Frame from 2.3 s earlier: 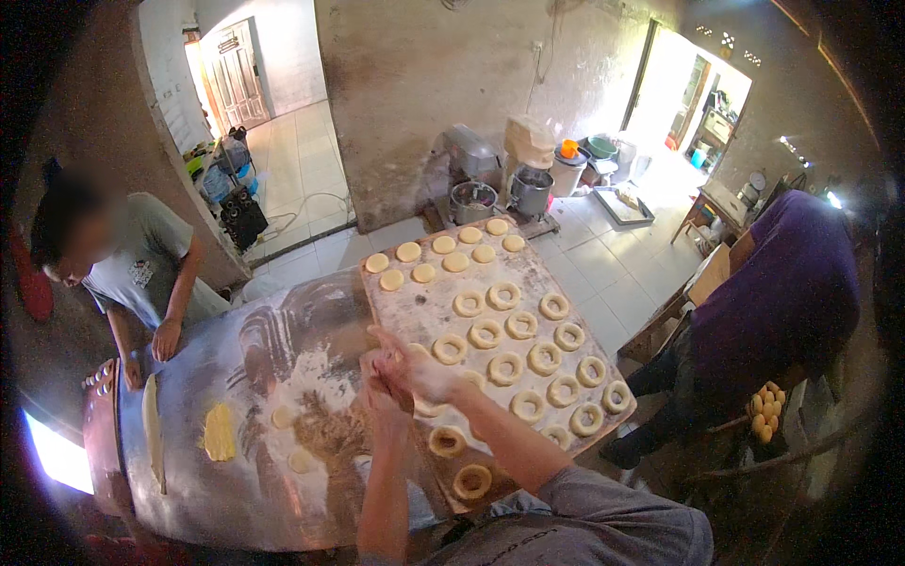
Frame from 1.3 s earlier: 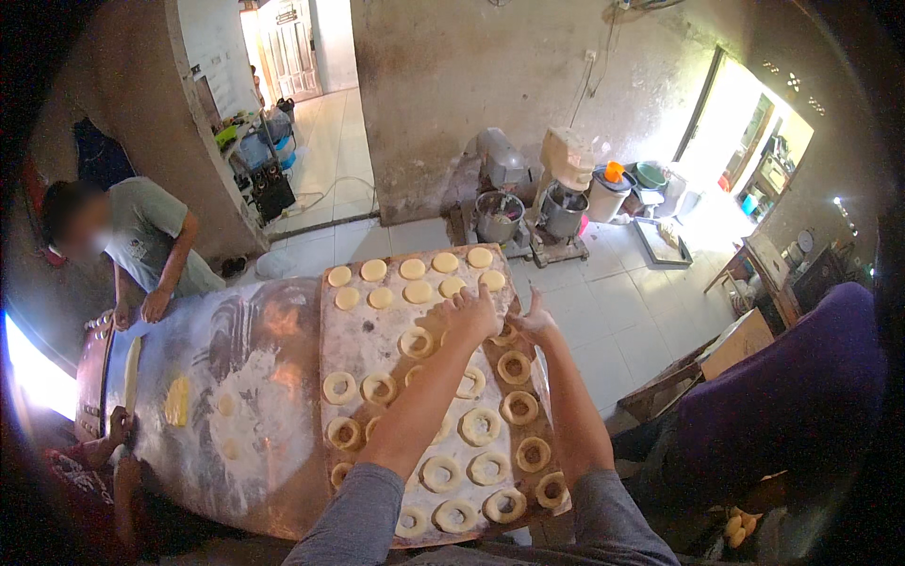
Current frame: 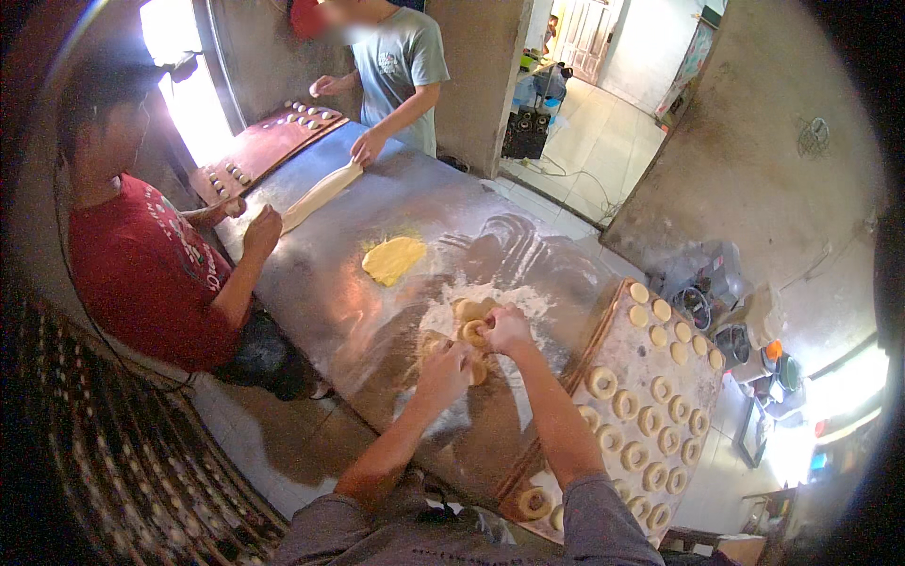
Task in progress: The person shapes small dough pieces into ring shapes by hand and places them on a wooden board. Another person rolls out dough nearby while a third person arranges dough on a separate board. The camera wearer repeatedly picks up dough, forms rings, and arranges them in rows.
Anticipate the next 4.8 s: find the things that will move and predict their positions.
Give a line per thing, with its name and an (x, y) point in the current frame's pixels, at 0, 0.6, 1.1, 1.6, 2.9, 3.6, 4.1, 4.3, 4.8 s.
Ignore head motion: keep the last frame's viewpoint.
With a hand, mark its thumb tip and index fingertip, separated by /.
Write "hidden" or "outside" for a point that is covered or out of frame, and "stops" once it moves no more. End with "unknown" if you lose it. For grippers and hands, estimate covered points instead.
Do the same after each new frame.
dough piece: (478, 334) (468, 334) (449, 337) (555, 376) (630, 371) (638, 375) stops
dough piece: (477, 372) (477, 372) (477, 372) (477, 372) (477, 372) (466, 373) (472, 376) (474, 364) (537, 388)
left hand: (469, 360)/(468, 344) (468, 341)/(464, 328) (448, 331)/(438, 304) (541, 341)/(547, 347) (631, 358)/(627, 324) (449, 390)/(443, 383) (470, 389)/(469, 373) (464, 372)/(472, 348) (514, 368)/(517, 368)
right hand: (483, 331)/(492, 320) (477, 335)/(494, 309) (470, 325)/(469, 304) (598, 364)/(580, 338) (636, 361)/(667, 340) (470, 375)/(482, 369) (479, 384)/(503, 359) (479, 366)/(499, 340) (552, 369)/(538, 353)

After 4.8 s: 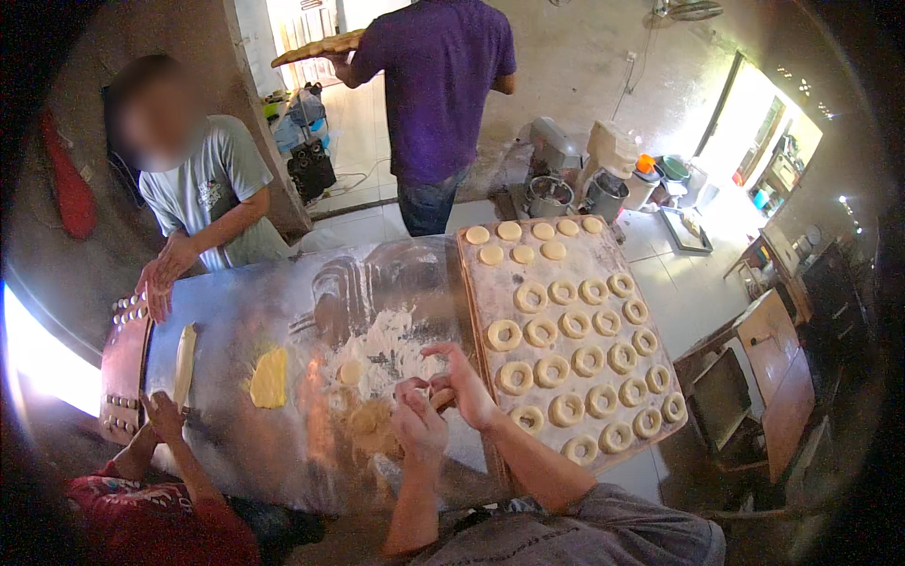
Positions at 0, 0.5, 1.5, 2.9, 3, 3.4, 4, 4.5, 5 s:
dough piece: (436, 398) (514, 311) (489, 304) stops
dough piece: (491, 255) (491, 255) (491, 255) (357, 358) (353, 366) (337, 377) (398, 346) (543, 286) (535, 267)
left hand: (412, 391)/(418, 386) (486, 312)/(485, 304) (481, 306)/(450, 269) (372, 377)/(368, 375) (367, 374)/(364, 371) (344, 376)/(330, 362) (384, 345)/(396, 348) (503, 270)/(505, 272) (518, 226)/(491, 225)
right hand: (438, 370)/(419, 364) (529, 292)/(498, 290) (490, 284)/(493, 258) (379, 351)/(374, 334) (374, 360)/(368, 338) (348, 372)/(345, 338) (416, 319)/(389, 309) (545, 256)/(515, 253) (527, 221)/(519, 225)

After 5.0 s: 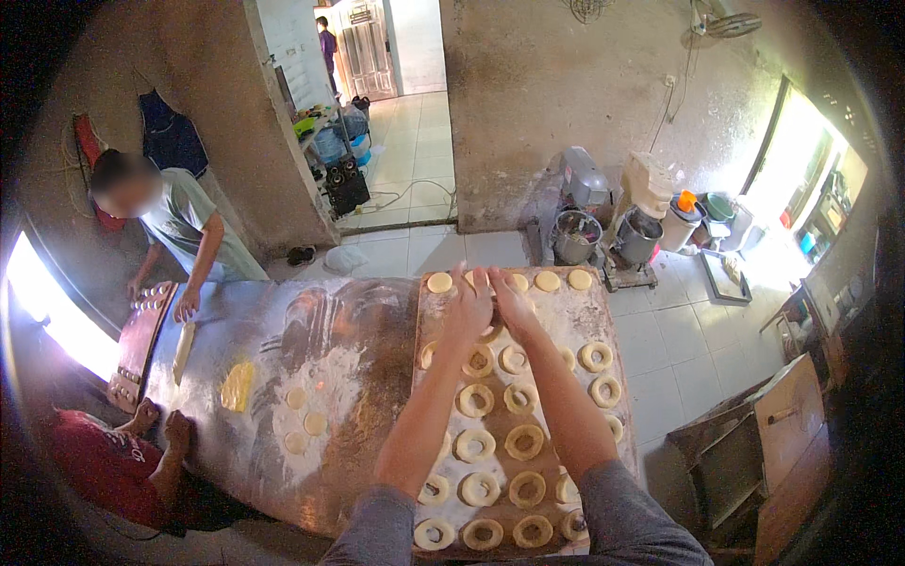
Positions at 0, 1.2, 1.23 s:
dough piece: (315, 423) (325, 370) (322, 371)
left hand: (481, 278)/(459, 273) (345, 391)/(341, 381) (340, 398)/(335, 387)
right hand: (492, 274)/(495, 274) (350, 362)/(354, 354) (333, 368)/(339, 362)

